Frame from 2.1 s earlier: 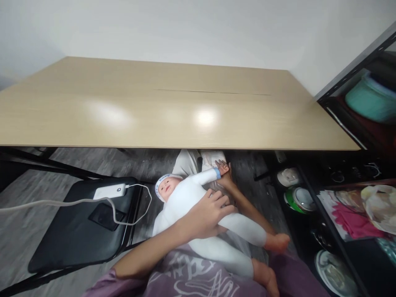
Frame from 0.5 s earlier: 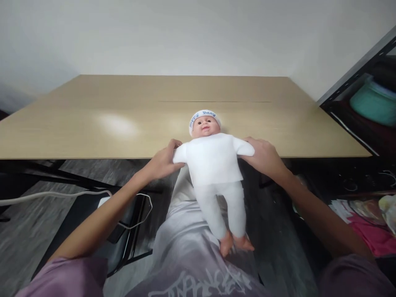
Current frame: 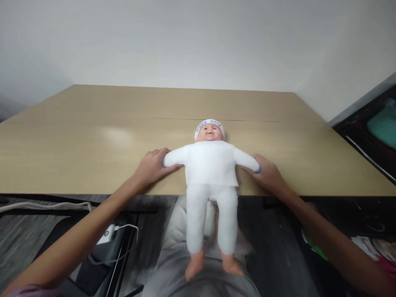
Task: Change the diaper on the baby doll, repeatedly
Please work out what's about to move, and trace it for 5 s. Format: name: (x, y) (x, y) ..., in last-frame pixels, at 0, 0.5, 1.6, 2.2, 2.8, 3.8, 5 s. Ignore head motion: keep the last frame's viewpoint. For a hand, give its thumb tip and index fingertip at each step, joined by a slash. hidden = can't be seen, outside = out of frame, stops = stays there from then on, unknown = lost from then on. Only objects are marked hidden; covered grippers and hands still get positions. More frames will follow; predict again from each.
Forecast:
baby doll in white outfit: (212, 180) (209, 141) (208, 114) (208, 114) (208, 114) (208, 114) (204, 103)
white disposable diaper: (219, 213) (219, 213) (219, 213) (223, 220) (215, 223) (207, 202) (216, 190)
left hand: (182, 165)/(171, 158) (185, 131)/(175, 128) (195, 177)/(196, 166) (228, 215)/(223, 219) (213, 243)/(209, 215) (184, 192)/(192, 189) (224, 113)/(227, 101)
right hand: (243, 165)/(248, 164) (232, 132)/(237, 132) (245, 188)/(242, 176) (225, 214)/(226, 214) (220, 244)/(223, 230) (199, 190)/(197, 170) (197, 166)/(195, 149)

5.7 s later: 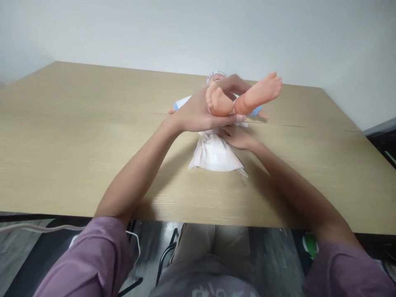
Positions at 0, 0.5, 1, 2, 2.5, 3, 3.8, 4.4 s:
baby doll in white outfit: (217, 101) (221, 117) (218, 115) (218, 116) (218, 116) (216, 134) (217, 141) (215, 142)
white disposable diaper: (215, 150) (215, 151) (215, 151) (215, 150) (216, 115) (214, 138) (214, 143) (212, 143)
left hand: (247, 119)/(249, 99) (225, 161)/(235, 140) (189, 161)/(204, 154) (206, 162)/(205, 154) (214, 92)/(210, 100) unknown
right hand: (218, 130)/(216, 131) (237, 153)/(232, 129) (243, 153)/(230, 152) (225, 166)/(222, 149) (226, 101)/(224, 104) (234, 120)/(233, 127) (241, 143)/(249, 147) (229, 121)/(232, 128)

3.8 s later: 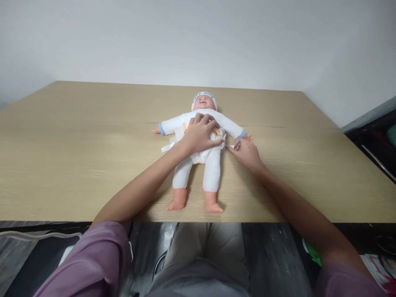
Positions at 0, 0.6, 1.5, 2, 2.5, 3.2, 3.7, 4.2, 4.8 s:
left hand: (222, 141)/(219, 129) (217, 142)/(218, 119) (173, 146)/(166, 147) (188, 120)/(180, 133) (189, 125)/(186, 126) (197, 162)/(188, 161) (196, 161)/(190, 162) (195, 159)/(183, 153) (192, 151)/(191, 156)
right hand: (227, 146)/(234, 149) (210, 126)/(214, 131) (184, 133)/(185, 134) (184, 134)/(184, 119) (195, 126)/(188, 116) (205, 162)/(209, 165) (201, 169)/(202, 165) (204, 162)/(211, 157) (206, 157)/(212, 162)

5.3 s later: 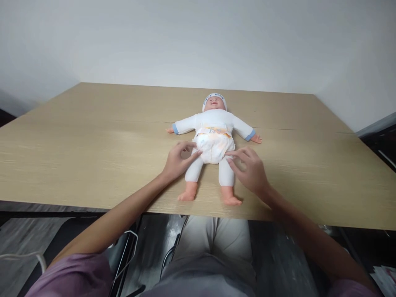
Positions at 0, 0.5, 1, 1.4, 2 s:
baby doll in white outfit: (213, 139) (214, 139) outside outside outside
white disposable diaper: (213, 145) (213, 144) outside outside outside
left hand: (199, 151)/(196, 148) (195, 128)/(192, 119) outside/(184, 277) outside outside
right hand: (230, 158)/(228, 155) (236, 128)/(236, 121) (269, 242)/(249, 220) (249, 279)/(237, 267) (260, 272)/(252, 266)

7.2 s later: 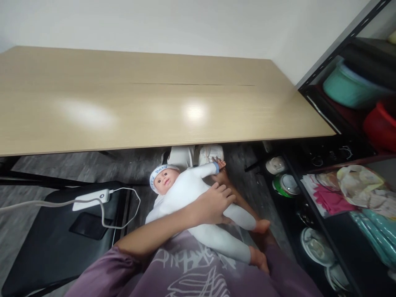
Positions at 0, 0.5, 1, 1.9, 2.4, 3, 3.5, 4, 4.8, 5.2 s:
baby doll in white outfit: (198, 202) (198, 204) (197, 203) (196, 204) (198, 205) (198, 203) (195, 210) (202, 224) (196, 150) (191, 127)
left hand: (234, 224)/(231, 204) (234, 225)/(233, 207) (234, 228)/(233, 210) (231, 230)/(234, 212) (230, 230)/(233, 211) (231, 229)/(234, 211) (229, 237)/(236, 218) (172, 230)/(168, 211) (163, 141)/(157, 134) (161, 121)/(153, 118)
right hand: (211, 167)/(213, 162) (214, 172)/(215, 160) (197, 159)/(199, 152) unknown

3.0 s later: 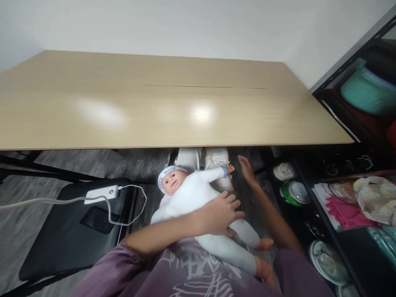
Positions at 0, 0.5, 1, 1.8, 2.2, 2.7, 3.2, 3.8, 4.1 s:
baby doll in white outfit: (203, 206) (201, 213) (208, 228) (204, 152) (200, 129) (194, 104) (192, 87) (191, 83) (191, 83)
left hand: (237, 235)/(240, 217) (236, 245)/(243, 224) (177, 231)/(174, 212) (172, 142)/(166, 135) (170, 122)/(163, 119) (170, 99)/(158, 87) (166, 84)/(158, 76) stops
right hand: (239, 156)/(234, 155) (208, 180)/(203, 173) (216, 193)/(210, 181) (234, 135)/(237, 130) (223, 120)/(230, 119) (219, 101)/(223, 96) (218, 87)/(221, 82) (220, 85)/(221, 77) (222, 88)/(222, 78)

